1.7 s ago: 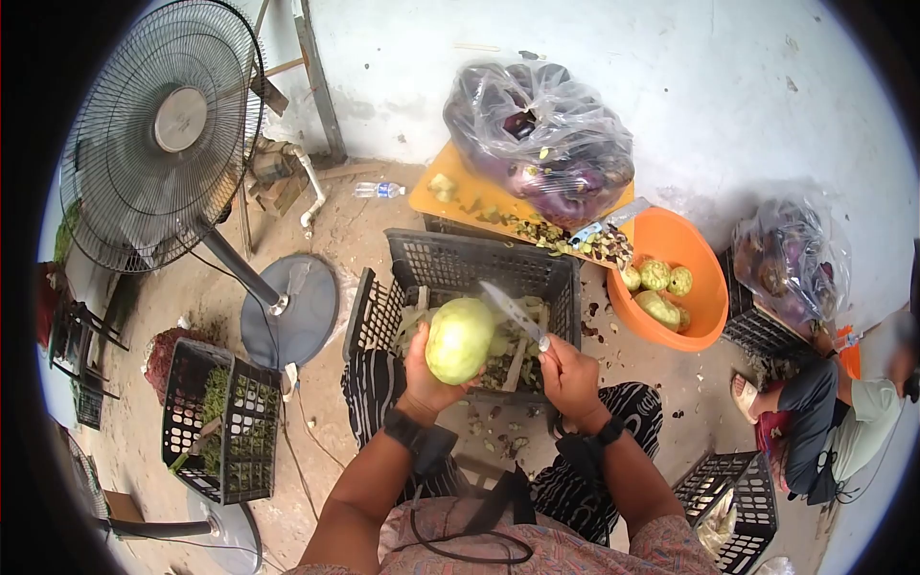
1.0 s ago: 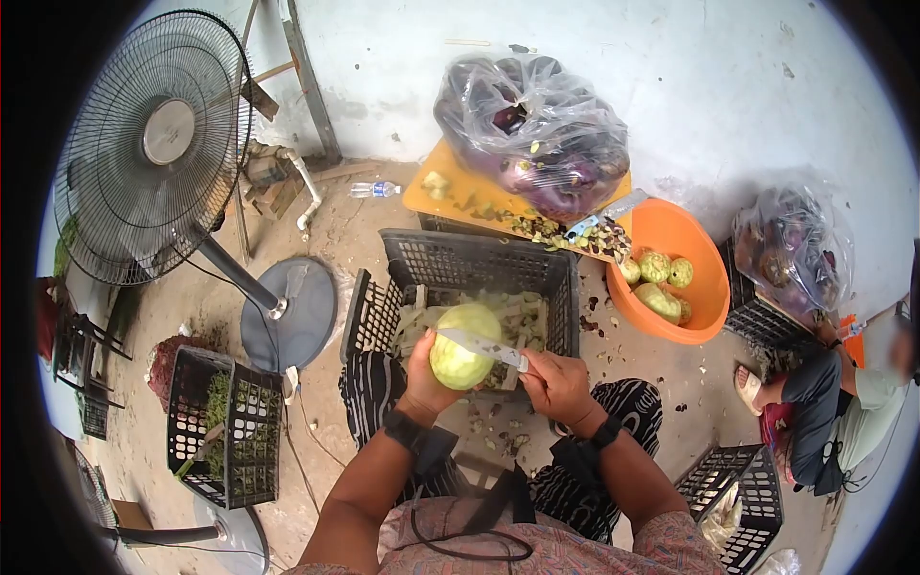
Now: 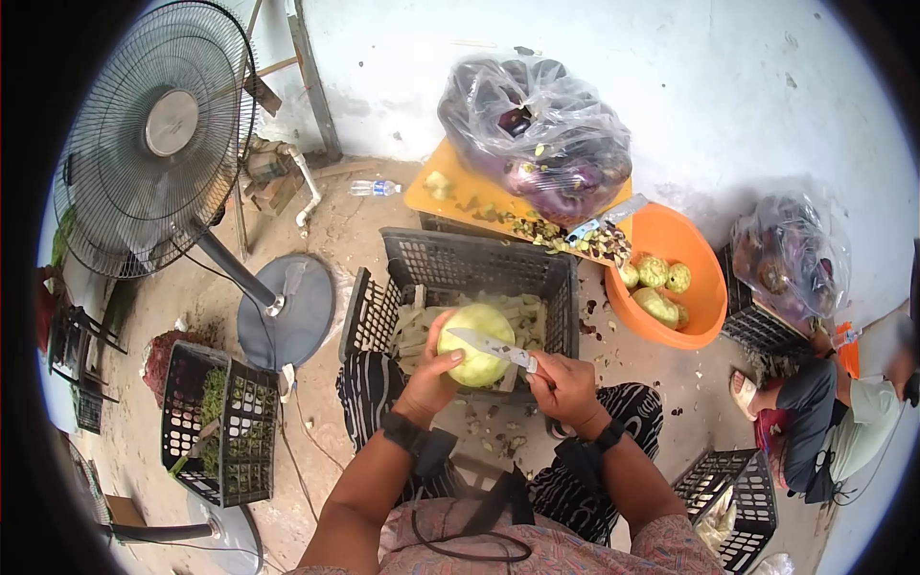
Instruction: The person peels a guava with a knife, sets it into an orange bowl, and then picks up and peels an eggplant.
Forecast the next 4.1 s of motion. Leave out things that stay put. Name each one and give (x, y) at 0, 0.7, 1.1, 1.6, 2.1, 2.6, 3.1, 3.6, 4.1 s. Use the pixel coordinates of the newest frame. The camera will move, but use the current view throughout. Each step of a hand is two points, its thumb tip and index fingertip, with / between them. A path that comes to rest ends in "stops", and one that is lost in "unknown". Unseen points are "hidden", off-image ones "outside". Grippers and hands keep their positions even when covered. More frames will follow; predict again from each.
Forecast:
small paring knife: (494, 348) (516, 327) (494, 351) (516, 342) (496, 354) (511, 336) (530, 301) (563, 298) (597, 294)
left hand: (462, 353)/(458, 310) (460, 360)/(453, 310) (482, 368)/(466, 314) (481, 369)/(466, 315) unknown
right hand: (533, 373)/(533, 353) (545, 364)/(544, 348) (531, 375)/(534, 356) (539, 370)/(542, 352) (533, 377)/(535, 358) (544, 363)/(547, 347) (545, 345)/(546, 340) (527, 342)/(525, 340) (579, 325)/(568, 333)

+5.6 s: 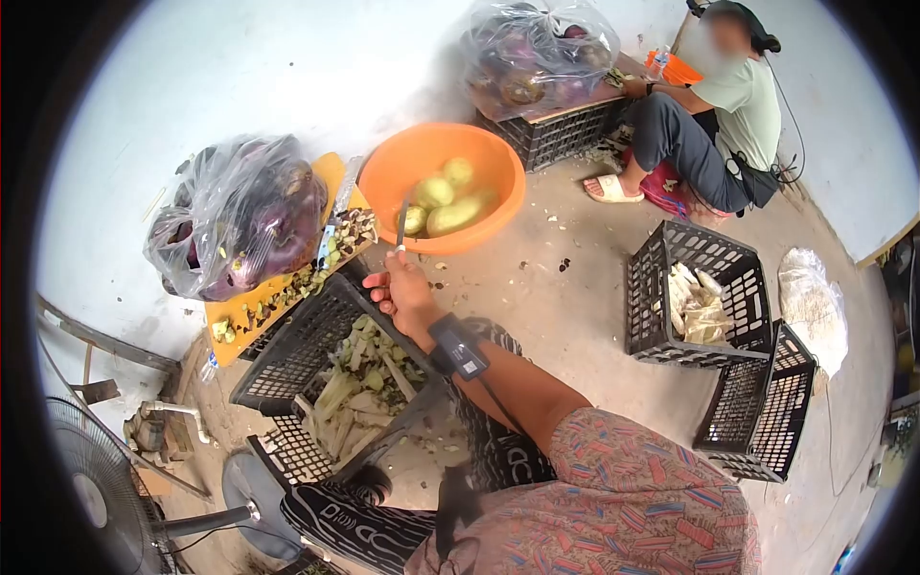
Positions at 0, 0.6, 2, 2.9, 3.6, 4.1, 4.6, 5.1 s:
small paring knife: (402, 227) (387, 236) (358, 223) (327, 242) (324, 259) (309, 284) (298, 310) (292, 316)
round purple eggplant: hidden hidden (187, 236) (186, 226) (260, 456) (261, 437) (304, 380) (295, 384)
left hand: (181, 566)/(187, 555) outside (197, 244)/(179, 228) (202, 228)/(177, 220) (232, 462)/(249, 445) (232, 439)/(259, 424) (270, 383)/(299, 366) (260, 383)/(282, 364)
right hand: (392, 253)/(385, 261) (377, 266)/(372, 270) (356, 262)/(357, 269) (327, 281)/(332, 286) (320, 288)/(320, 296) (307, 312)/(310, 323) (308, 347)/(318, 352) (299, 345)/(313, 352)

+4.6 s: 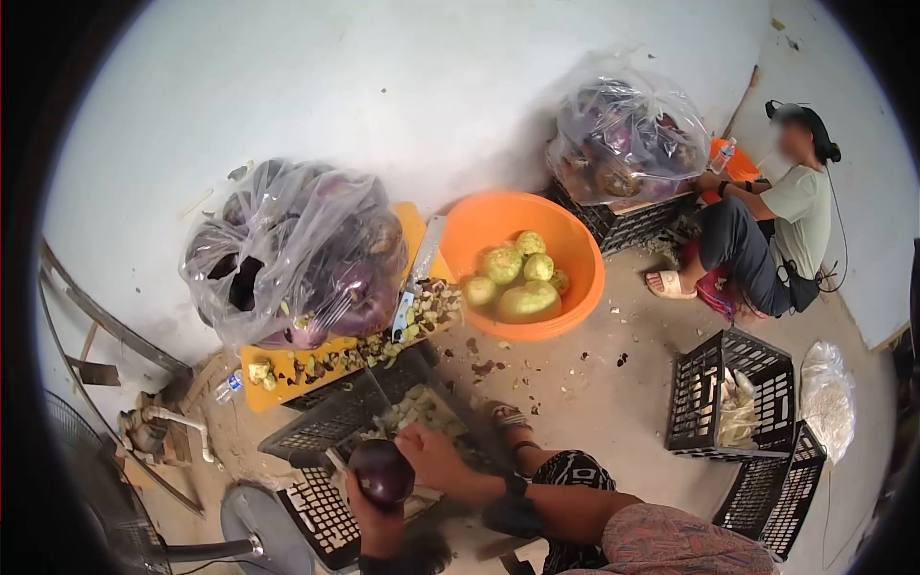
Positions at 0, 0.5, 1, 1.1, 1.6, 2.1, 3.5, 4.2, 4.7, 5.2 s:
small paring knife: (384, 398) (380, 408) (374, 426) (377, 413) (352, 417) (353, 424) (315, 478) (321, 495) stops
round purple eggplant: (381, 471) (373, 477) (373, 501) (375, 497) (344, 477) (328, 472) (307, 466) (321, 464) stops
left hand: (340, 471)/(373, 454) (329, 471)/(357, 453) (326, 499)/(353, 477) (329, 492)/(357, 471) (302, 476)/(328, 454) (284, 474)/(312, 449) (268, 476)/(290, 448) (282, 472)/(308, 442) stops
right hand: (396, 444)/(402, 447) (387, 442)/(401, 450) (388, 468)/(395, 470) (388, 456)/(393, 458) (360, 457)/(365, 459) (368, 448)/(376, 455) (365, 492)/(356, 478) (361, 501)/(354, 483) (361, 505)/(348, 448) (367, 502)/(343, 453)

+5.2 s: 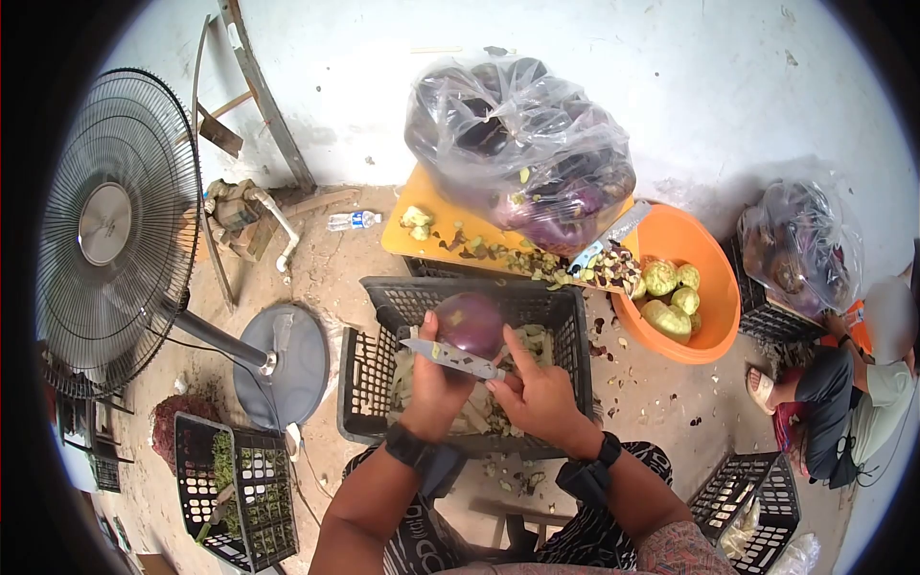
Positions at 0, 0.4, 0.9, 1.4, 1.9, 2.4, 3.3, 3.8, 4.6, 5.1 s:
small paring knife: (456, 358) (459, 358) (463, 357) (461, 354) (468, 357) (467, 349) (478, 348) (476, 356) stops
right hand: (493, 386)/(513, 326) (496, 385)/(511, 326) (497, 384)/(512, 325) (492, 383)/(509, 324) (504, 385)/(512, 325) (497, 380)/(515, 324) (510, 382)/(518, 325) (509, 389)/(518, 327) stops

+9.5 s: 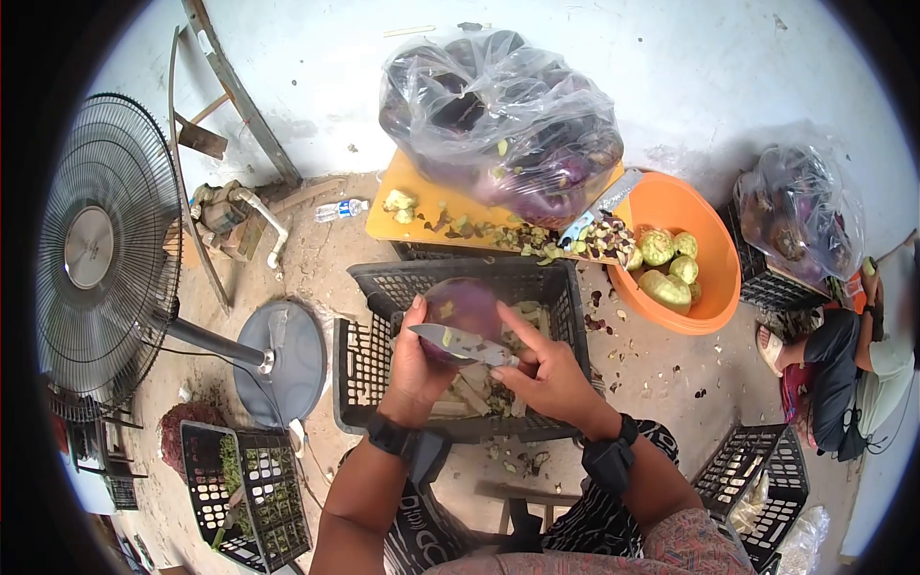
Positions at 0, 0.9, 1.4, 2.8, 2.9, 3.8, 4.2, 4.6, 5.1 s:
left hand: (414, 295)/(456, 290) (410, 296)/(454, 292) (419, 299)/(460, 293) (438, 300)/(469, 295) (433, 294)/(469, 293) (420, 292)/(465, 290) (422, 294)/(464, 290) stops

